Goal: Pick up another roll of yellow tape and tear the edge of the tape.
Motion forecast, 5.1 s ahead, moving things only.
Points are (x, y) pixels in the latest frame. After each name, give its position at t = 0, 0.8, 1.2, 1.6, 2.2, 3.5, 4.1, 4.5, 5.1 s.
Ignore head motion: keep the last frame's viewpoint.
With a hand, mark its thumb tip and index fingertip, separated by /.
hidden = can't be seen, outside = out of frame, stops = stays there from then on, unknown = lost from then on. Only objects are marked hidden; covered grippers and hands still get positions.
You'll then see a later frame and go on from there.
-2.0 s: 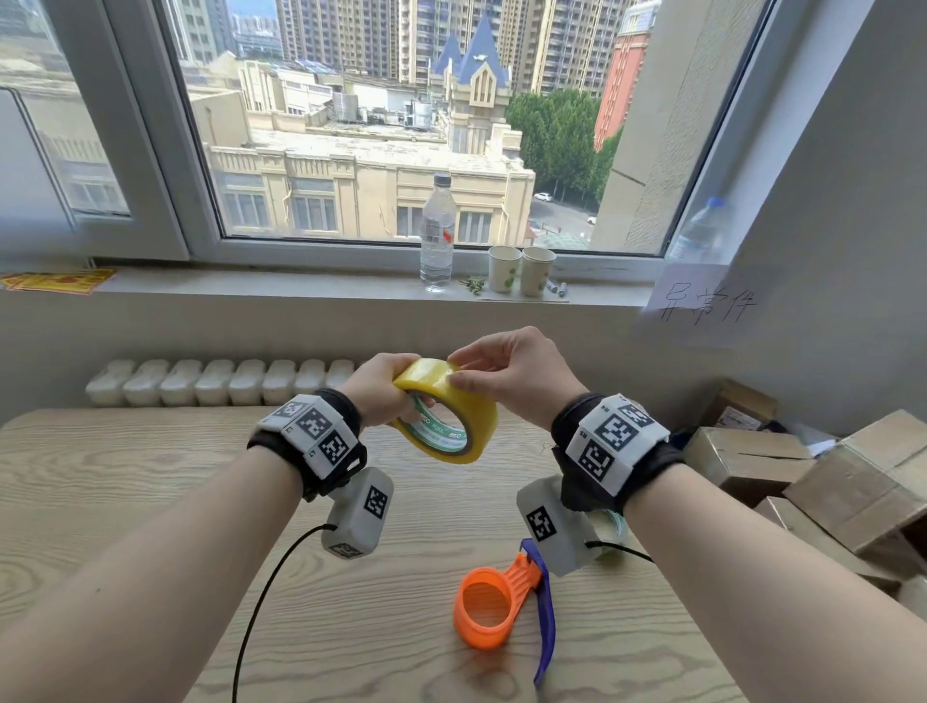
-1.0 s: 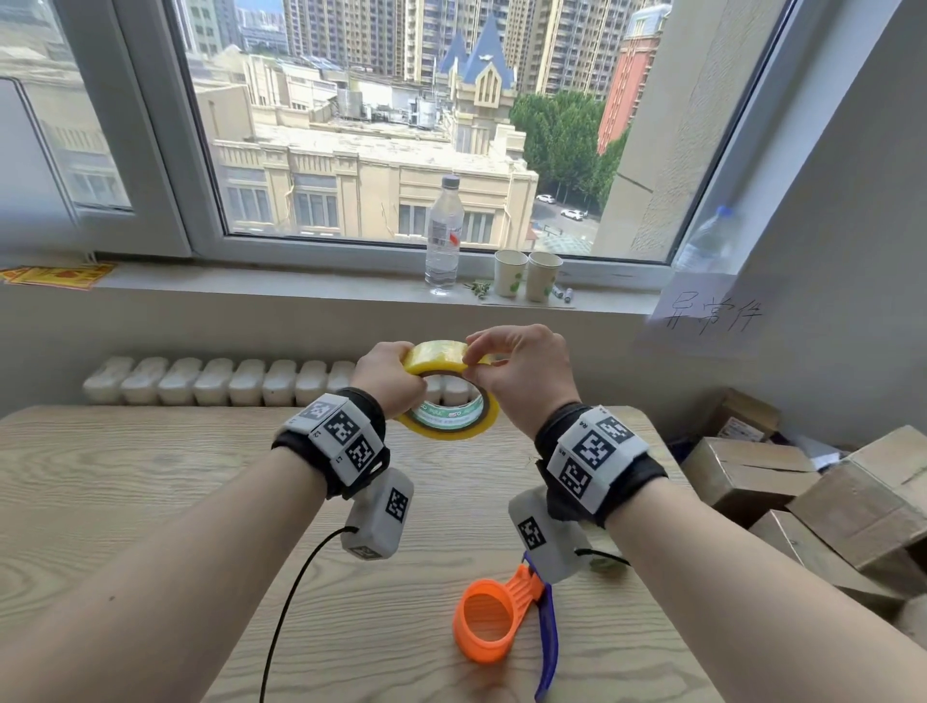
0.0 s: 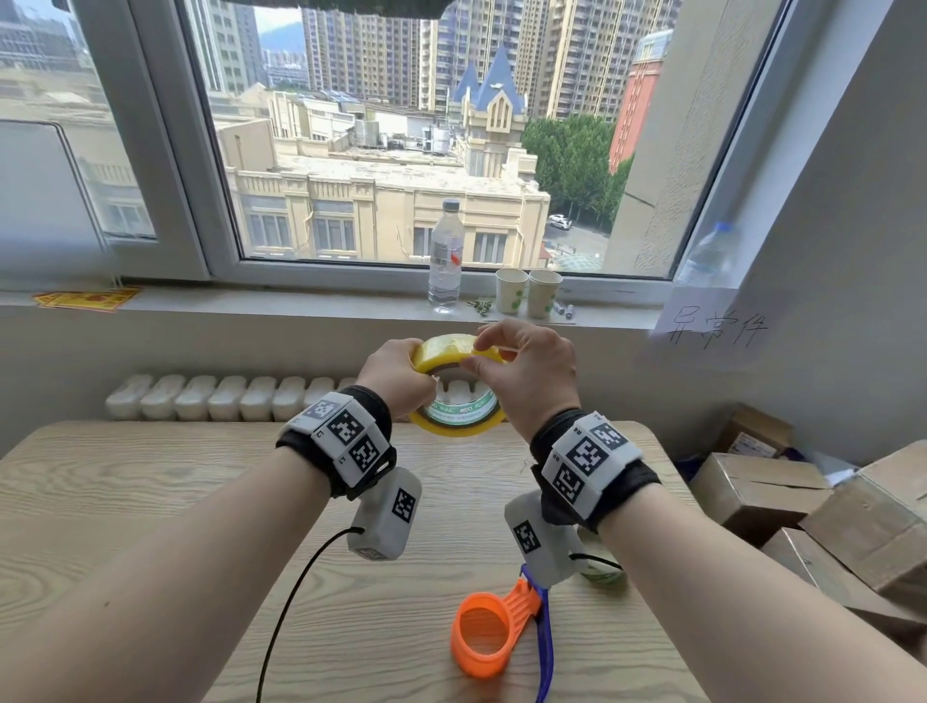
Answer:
yellow tape roll: (458, 386) (457, 387) (452, 399) (454, 408) (448, 421) (421, 443) (386, 447) stops
left hand: (430, 389)/(441, 376) (431, 388)/(436, 376) (417, 380)/(436, 378) (418, 387)/(439, 383) (412, 396)/(433, 396) (389, 415)/(411, 416) (364, 421)/(382, 415) (373, 423)/(390, 419) (366, 426)/(404, 409)
right hand: (460, 357)/(469, 349) (466, 357)/(472, 350) (445, 378)/(446, 362) (451, 406)/(440, 380) (457, 422)/(434, 392) (414, 438)/(404, 415) (440, 436)/(439, 446) (431, 453)/(429, 458) (428, 440)/(430, 456)

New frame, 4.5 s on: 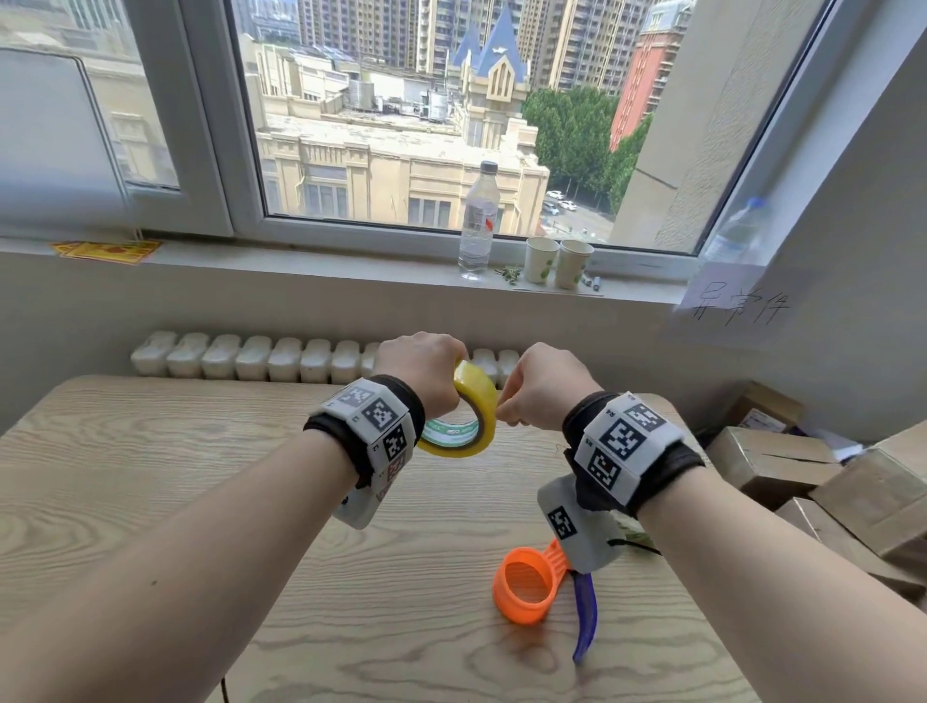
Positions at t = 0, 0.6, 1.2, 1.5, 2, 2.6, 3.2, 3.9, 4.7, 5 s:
yellow tape roll: (455, 409) (457, 409) (463, 396) (462, 394) (455, 402) (460, 401) (458, 401) (444, 395) (438, 386) (436, 392)
left hand: (442, 379)/(459, 376) (434, 382)/(467, 367) (433, 383)/(444, 374) (433, 377)/(443, 371) (425, 377)/(450, 372) (426, 379)/(446, 374) (429, 373)/(450, 370) (434, 374)/(454, 361) (428, 354)/(449, 349) (429, 355)/(448, 353)
right hand: (500, 409)/(498, 415) (499, 397)/(504, 411) (483, 351)/(496, 361) (486, 358)/(494, 367) (522, 340)/(520, 354) (480, 341)/(485, 373) (466, 360)/(472, 368) (474, 351)/(460, 347) (472, 353)/(455, 335) (468, 356)/(457, 355)

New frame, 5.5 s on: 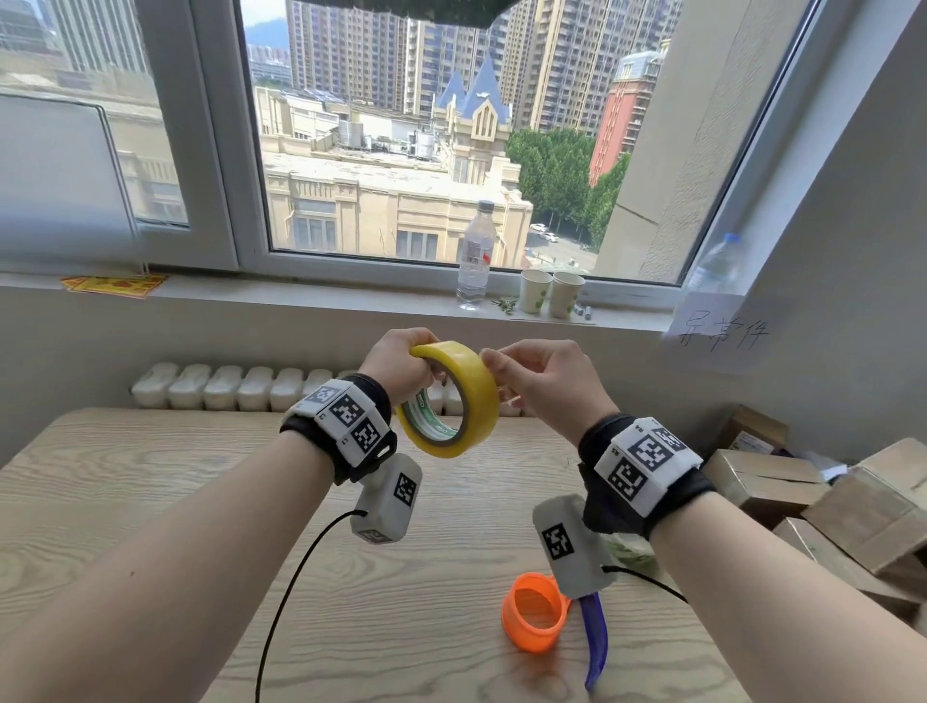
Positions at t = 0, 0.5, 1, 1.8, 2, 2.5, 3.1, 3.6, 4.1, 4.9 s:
yellow tape roll: (448, 399) (437, 412) (463, 409) (479, 415) (484, 418) (500, 421) (505, 425) (503, 403) (508, 377) (553, 392)
left hand: (425, 374)/(448, 366) (417, 387)/(438, 379) (446, 375)/(463, 364) (445, 386)/(467, 378) (449, 392)/(470, 384) (475, 390)/(493, 383) (479, 399)/(490, 392) (478, 409)/(486, 382) (505, 388)/(507, 366) (556, 348)/(552, 370)
right hand: (479, 359)/(482, 367) (509, 369)/(508, 378) (474, 377)/(474, 388) (492, 390)/(480, 381) (478, 375)/(482, 386) (512, 394)/(503, 396) (501, 396)/(503, 393) (521, 374)/(509, 379) (553, 369)/(528, 366) (571, 345)/(557, 352)

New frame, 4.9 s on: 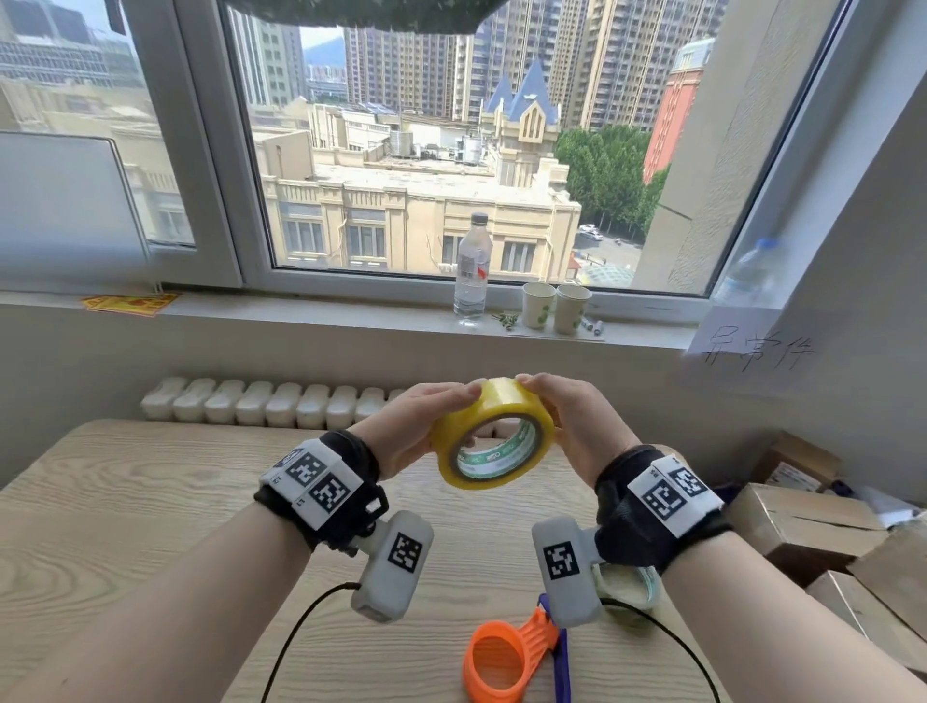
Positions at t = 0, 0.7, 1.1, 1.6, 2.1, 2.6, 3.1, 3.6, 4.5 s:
yellow tape roll: (494, 433) (488, 429) (491, 427) (488, 434) (497, 425) (494, 422) (502, 419) (473, 425) (465, 421)
left hand: (490, 387)/(499, 407) (481, 396)/(501, 411) (481, 394)/(496, 409) (500, 393)/(498, 412) (487, 386)/(494, 407) (503, 378)/(509, 398) (511, 371)/(517, 402) (460, 326)/(466, 388) (435, 321)/(444, 383)
right hand: (519, 381)/(503, 388) (521, 430)/(505, 400) (525, 429)/(512, 403) (518, 433)/(505, 409) (528, 424)/(519, 407) (521, 416)/(514, 399) (532, 413)/(521, 386) (505, 371)/(508, 377) (482, 369)/(482, 391)

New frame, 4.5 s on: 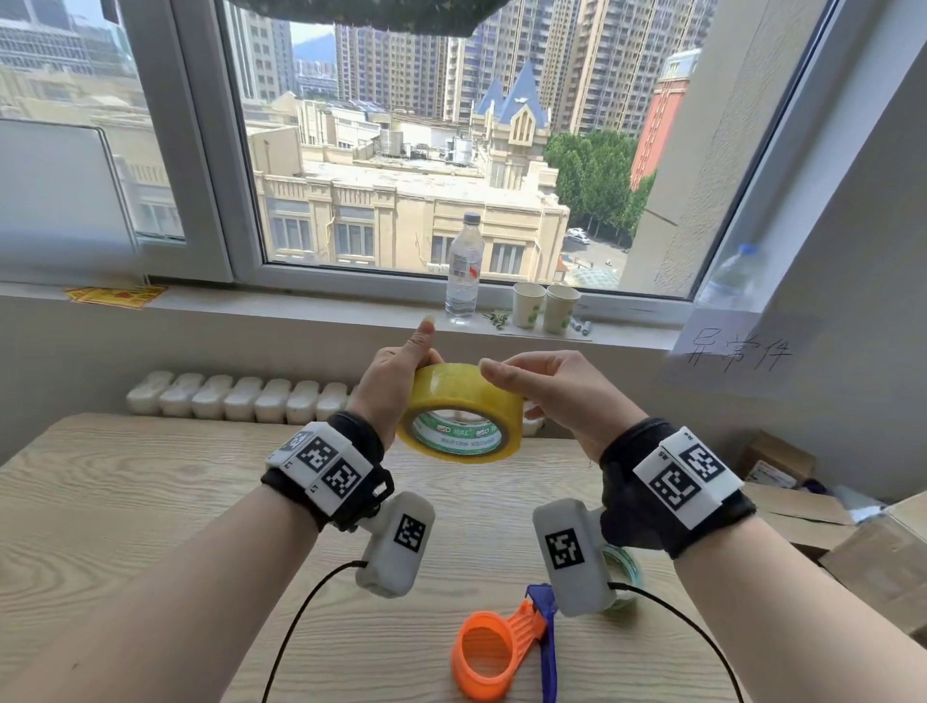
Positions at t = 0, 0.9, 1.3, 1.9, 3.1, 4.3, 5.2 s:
yellow tape roll: (461, 413) (475, 419) (473, 398) (480, 396) (462, 420) (450, 443) (445, 432)
left hand: (432, 316)/(440, 376) (467, 330)/(457, 385) (452, 319)/(467, 357) (469, 327)/(479, 353) (470, 357)/(475, 370) (470, 377)/(463, 390) (450, 371)/(460, 378)
right hand: (478, 362)/(478, 384) (472, 384)/(474, 402) (495, 370)/(477, 385) (499, 366)/(489, 382) (485, 361)/(466, 345) (505, 426)/(509, 428) (485, 399)/(481, 404)

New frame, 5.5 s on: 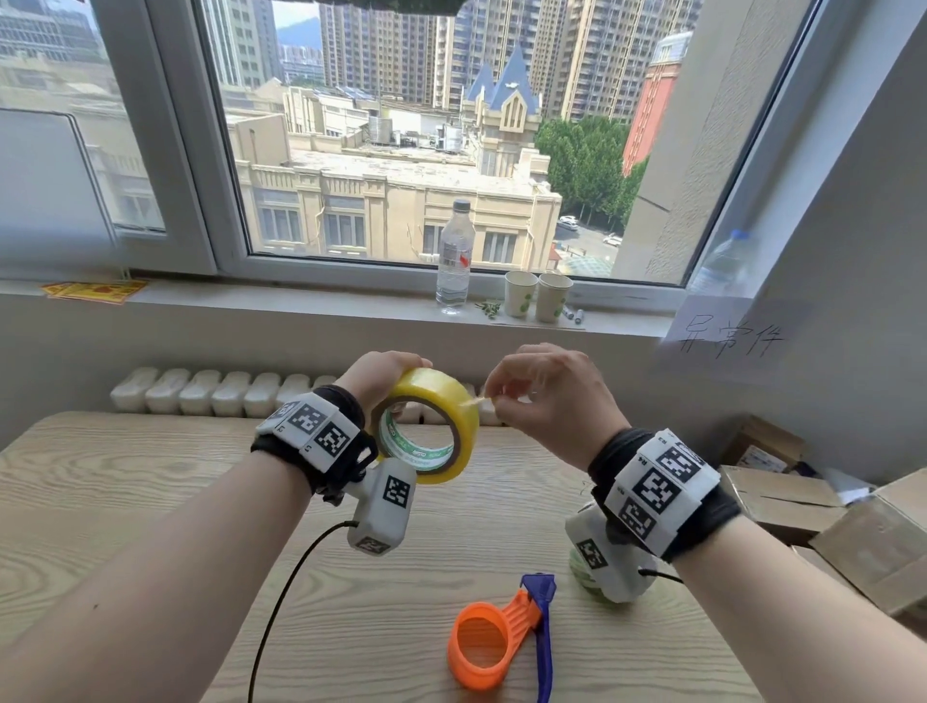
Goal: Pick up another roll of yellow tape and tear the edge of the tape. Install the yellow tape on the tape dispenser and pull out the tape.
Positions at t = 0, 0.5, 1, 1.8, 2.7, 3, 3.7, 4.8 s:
yellow tape roll: (427, 426) (439, 443) (469, 503) (489, 608) (484, 630) (477, 644) (495, 648) (495, 529)
orange and blue tape dispenser: (504, 638) (504, 638) (504, 638) (504, 638) (504, 638) (501, 637) (511, 640) (531, 514)
left hand: (424, 363)/(436, 371) (464, 371)/(443, 404) (492, 427)/(484, 474) (504, 551)/(495, 560) (468, 568)/(470, 584) (470, 618)/(459, 613) (491, 629)/(461, 615) (470, 472)/(497, 500)
right hand: (492, 398)/(487, 405) (533, 400)/(532, 416) (496, 471)/(518, 488) (532, 553)/(545, 555) (523, 579)/(530, 573) (519, 579)/(529, 562) (516, 639)/(542, 553) (522, 522)/(538, 450)

